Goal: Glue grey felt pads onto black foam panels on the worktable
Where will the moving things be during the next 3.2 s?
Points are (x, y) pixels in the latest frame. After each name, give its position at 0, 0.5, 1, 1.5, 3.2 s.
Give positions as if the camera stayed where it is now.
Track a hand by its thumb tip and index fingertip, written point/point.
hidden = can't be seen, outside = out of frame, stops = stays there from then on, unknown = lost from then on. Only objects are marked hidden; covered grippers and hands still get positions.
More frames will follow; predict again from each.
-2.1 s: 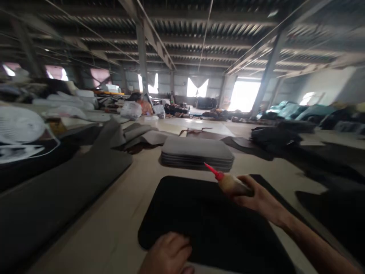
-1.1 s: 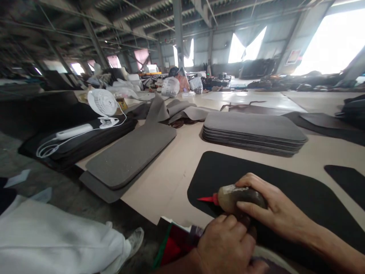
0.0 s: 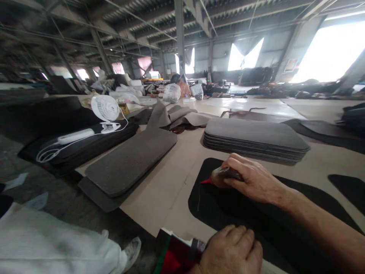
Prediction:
glue bottle with red nozzle: (222, 177) (227, 156) (258, 159) (342, 182) outside
left hand: outside/(258, 246) (263, 250)/(260, 244) outside/(259, 247) (254, 241)/(257, 218) (230, 181)/(237, 181)
right hand: (229, 177)/(225, 173) (231, 155)/(230, 151) (262, 158)/(261, 153) (352, 181)/(346, 173) outside

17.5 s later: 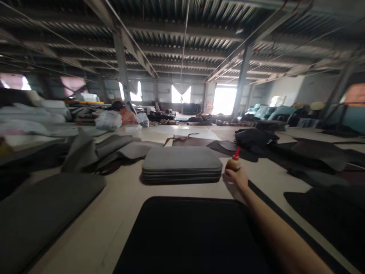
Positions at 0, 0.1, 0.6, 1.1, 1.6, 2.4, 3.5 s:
glue bottle with red nozzle: hidden hidden (215, 218) (203, 264) outside outside outside

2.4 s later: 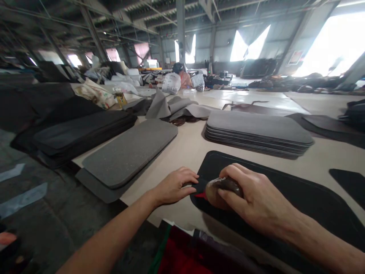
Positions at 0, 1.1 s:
glue bottle with red nozzle: (220, 191) (252, 203)
right hand: (226, 188)/(224, 188) (261, 198)/(257, 195)

